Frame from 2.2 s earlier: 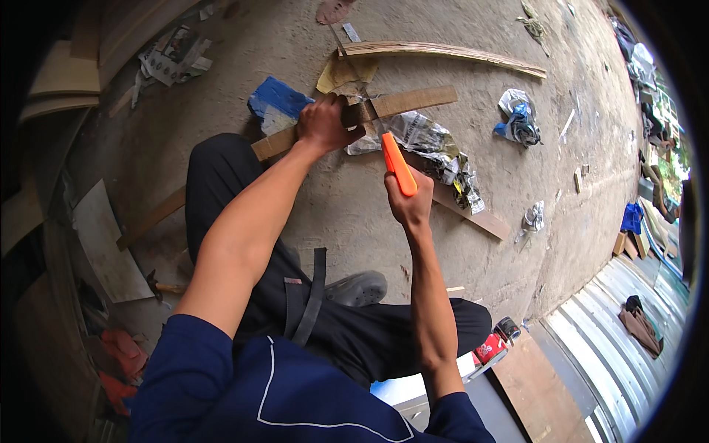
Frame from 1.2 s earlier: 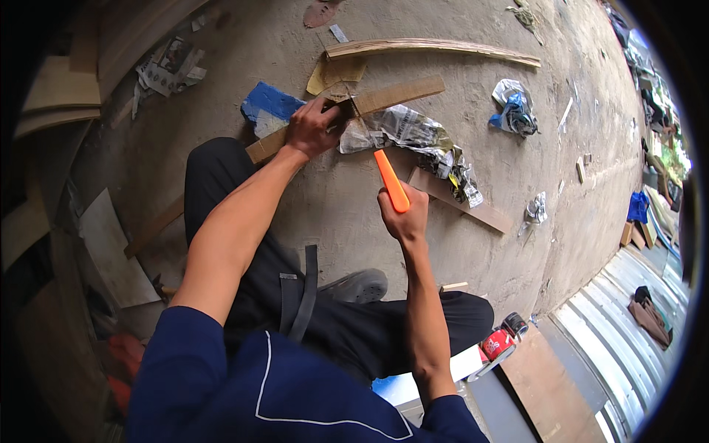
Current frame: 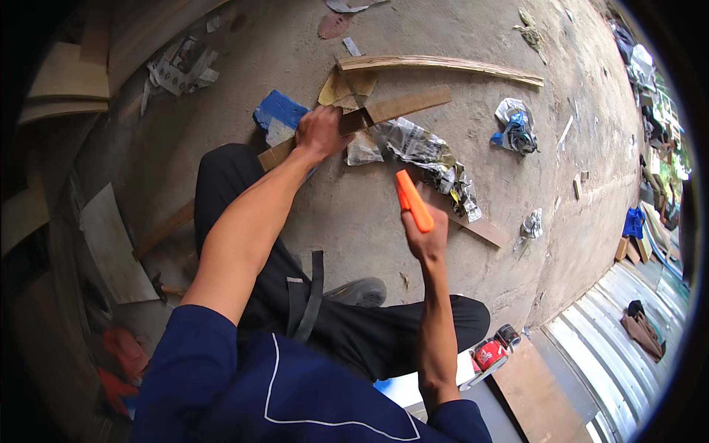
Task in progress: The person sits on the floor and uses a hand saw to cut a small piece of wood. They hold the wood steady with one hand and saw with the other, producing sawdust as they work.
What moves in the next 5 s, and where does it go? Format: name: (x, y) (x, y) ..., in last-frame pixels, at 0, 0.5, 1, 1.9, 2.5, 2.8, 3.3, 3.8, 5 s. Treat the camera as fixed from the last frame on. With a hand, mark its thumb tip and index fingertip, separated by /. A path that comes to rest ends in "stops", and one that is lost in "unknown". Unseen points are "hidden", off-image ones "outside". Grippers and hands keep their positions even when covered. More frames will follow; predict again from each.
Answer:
hand saw with orange handle: (403, 178) (400, 191) (389, 171) (359, 144) (374, 185) (386, 195) (376, 176) (374, 141) (380, 141)
long brown wooden batten: (352, 122) (350, 125) (351, 121) (337, 124) (338, 121) (336, 117) (340, 119) (350, 125) (349, 122)
right hand: (406, 214)/(409, 219) (399, 213)/(402, 218) (389, 204)/(394, 209) (361, 187)/(367, 183) (374, 221)/(382, 219) (386, 233)/(392, 232) (373, 211)/(382, 210) (378, 184)/(385, 187) (386, 176)/(393, 182)

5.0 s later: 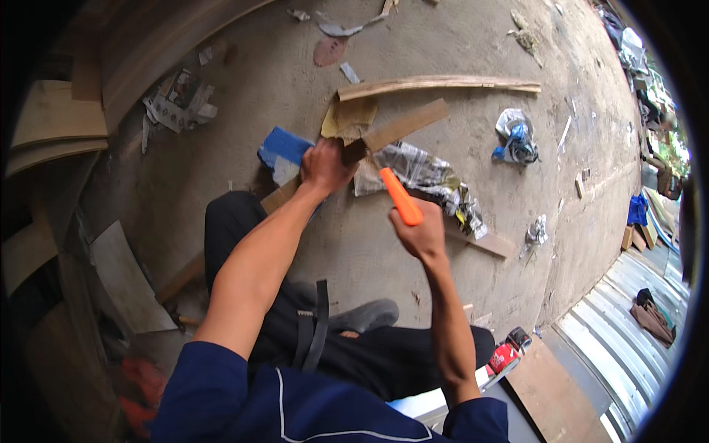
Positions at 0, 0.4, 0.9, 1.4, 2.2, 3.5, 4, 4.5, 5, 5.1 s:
hand saw with orange handle: (387, 176) (395, 179) (410, 222) (403, 218) (411, 228) (399, 202) (366, 160) (389, 198) (399, 215) (380, 178)
right hand: (395, 211)/(402, 215) (402, 216)/(409, 221) (410, 249)/(417, 250) (403, 253)/(408, 254) (415, 258)/(417, 260) (403, 240)/(406, 238) (376, 204)/(385, 203) (398, 236)/(406, 235) (399, 242)/(405, 238) (390, 224)/(397, 219)

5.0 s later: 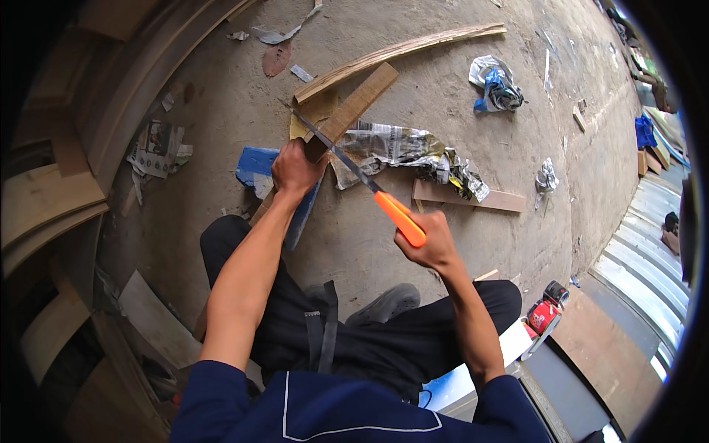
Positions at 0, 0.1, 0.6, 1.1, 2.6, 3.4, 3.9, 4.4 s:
hand saw with orange handle: (381, 198) (352, 167) (346, 165) (387, 199) (404, 198) (402, 224) (399, 218) (381, 205)
long brown wooden batten: (316, 147) (320, 147) (318, 148) (319, 148) (324, 139) (336, 152) stops
left hand: (325, 153)/(305, 145) (329, 154)/(309, 147) (327, 153)/(307, 147) (326, 157)/(308, 150) (330, 154)/(312, 142) (338, 168)/(323, 147) (340, 165)/(320, 146) (337, 163)/(316, 144)
right hand: (386, 226)/(394, 220) (374, 210)/(381, 203) (365, 201)/(372, 193) (392, 227)/(401, 226) (409, 235)/(414, 235) (409, 256)/(413, 257) (408, 249)/(410, 249) (392, 241)/(397, 240)

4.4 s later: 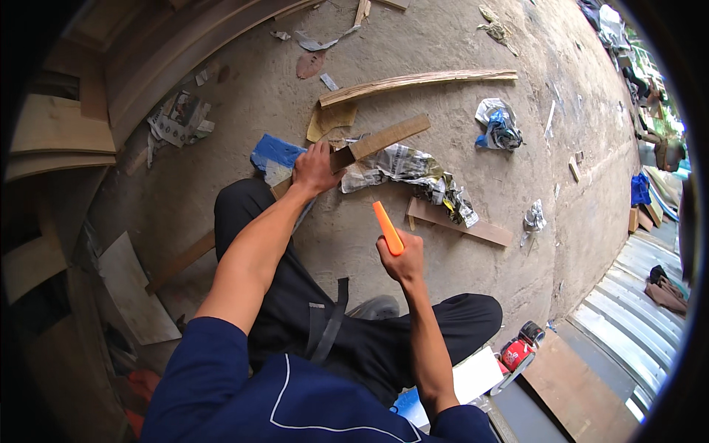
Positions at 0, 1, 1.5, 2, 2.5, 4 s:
hand saw with orange handle: (378, 208) (392, 224) (378, 204) (386, 205) (384, 207) (369, 183)
long brown wooden batten: (340, 158) (331, 163) (331, 166) (334, 168) (329, 163) (326, 162)
left hand: (342, 169)/(327, 148) (334, 175)/(317, 160) (334, 178)/(319, 163) (339, 177)/(320, 160) stops
right hand: (383, 242)/(387, 243) (392, 253)/(395, 254) (383, 239)/(388, 241) (388, 238)/(393, 241) (387, 237)/(395, 242) (377, 220)/(385, 225)

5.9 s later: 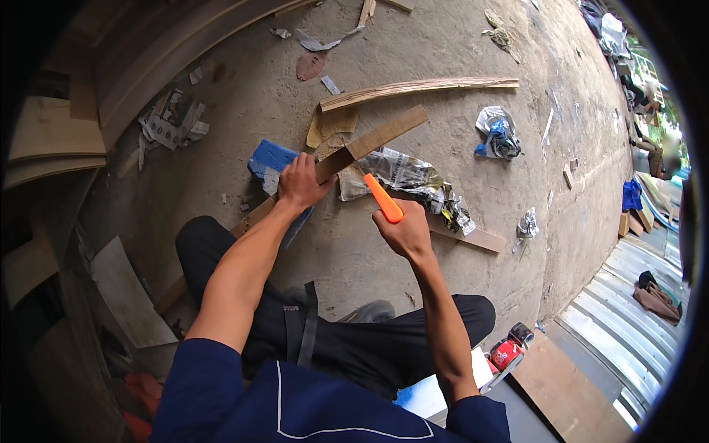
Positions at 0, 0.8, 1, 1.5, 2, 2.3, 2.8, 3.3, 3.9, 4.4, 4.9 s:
hand saw with orange handle: (370, 181) (371, 185) (384, 204) (374, 186) (374, 193) (379, 181) (367, 186) (383, 214) (386, 228) (386, 218) (385, 210)
long brown wooden batten: (327, 167) (325, 166) (322, 166) (325, 167) (322, 167) (320, 158) (319, 159) (331, 169) (338, 177) stops
left hand: (332, 178)/(313, 164) (329, 177)/(309, 163) (329, 178)/(310, 164) (331, 176)/(311, 162) (327, 175)/(308, 161) (328, 173)/(306, 160) (327, 172)/(308, 159) (333, 183)/(321, 168) (338, 192)/(328, 172) (337, 187)/(326, 168) (337, 192)/(327, 175)
right hand: (380, 219)/(389, 224) (379, 222)/(391, 227) (390, 236)/(402, 240) (383, 223)/(394, 229) (382, 230)/(393, 235) (384, 219)/(396, 226) (375, 219)/(386, 225) (385, 246)/(393, 250) (387, 260)/(393, 266) (390, 257)/(398, 262) (391, 248)/(400, 252)

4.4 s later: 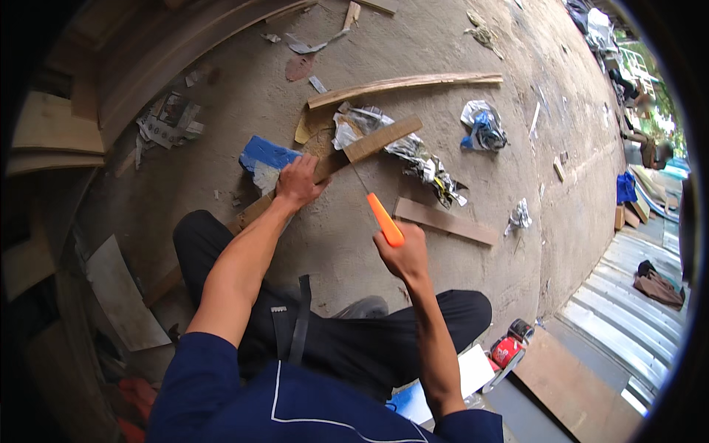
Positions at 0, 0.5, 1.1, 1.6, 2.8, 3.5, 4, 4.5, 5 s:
hand saw with orange handle: (373, 200) (373, 192) (378, 205) (367, 187) (375, 207) (364, 195) (380, 228) (362, 191) (375, 214)
right hand: (378, 239)/(388, 245) (379, 229)/(389, 235) (379, 236)/(389, 242) (374, 226)/(384, 232) (379, 241)/(389, 248) (373, 232)/(383, 238) (382, 254)/(392, 259) (369, 231)/(379, 235) (381, 248)/(389, 253)

